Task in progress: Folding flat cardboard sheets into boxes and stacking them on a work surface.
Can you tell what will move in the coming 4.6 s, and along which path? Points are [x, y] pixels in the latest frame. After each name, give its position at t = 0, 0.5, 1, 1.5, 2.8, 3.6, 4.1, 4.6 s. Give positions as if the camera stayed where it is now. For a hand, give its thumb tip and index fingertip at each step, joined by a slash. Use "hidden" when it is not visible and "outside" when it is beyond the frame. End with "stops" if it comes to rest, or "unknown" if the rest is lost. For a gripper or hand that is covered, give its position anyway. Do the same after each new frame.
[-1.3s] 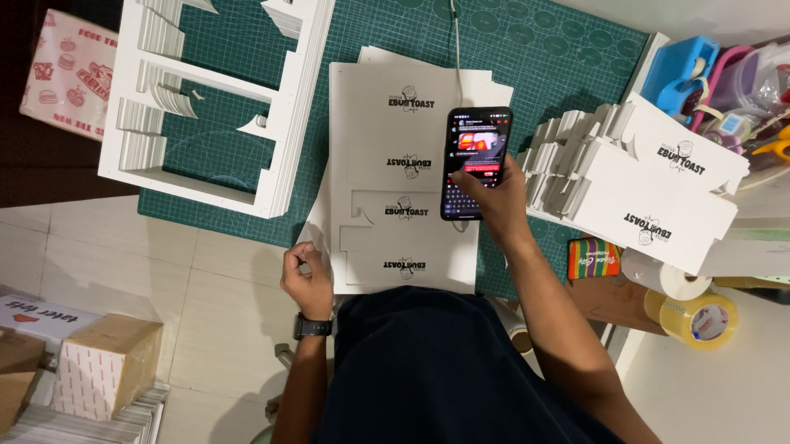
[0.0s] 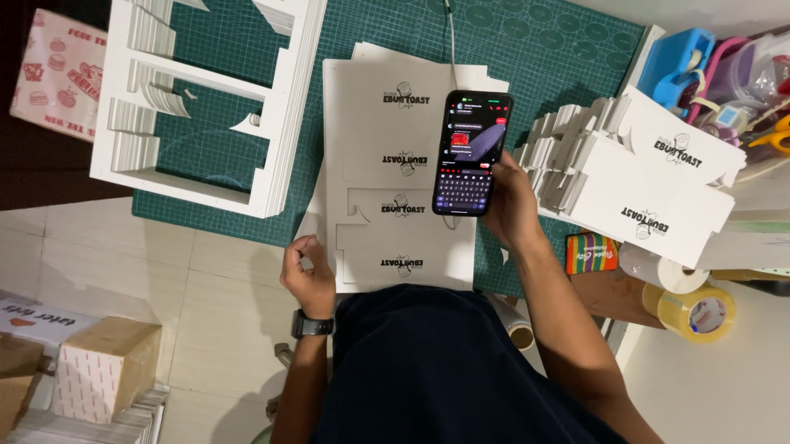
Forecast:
left hand: [311, 240]/[315, 237] [456, 188]/[434, 125] [444, 188]/[429, 123] [435, 194]/[428, 126] [432, 195]/[431, 127] [433, 196]/[431, 128] [442, 194]/[429, 129] [447, 191]/[427, 129]
right hand: [493, 171]/[476, 141] [471, 195]/[474, 142] [457, 203]/[464, 142] [457, 207]/[468, 141] [458, 209]/[467, 144] [471, 197]/[471, 142] [459, 205]/[466, 146] [453, 207]/[463, 145]

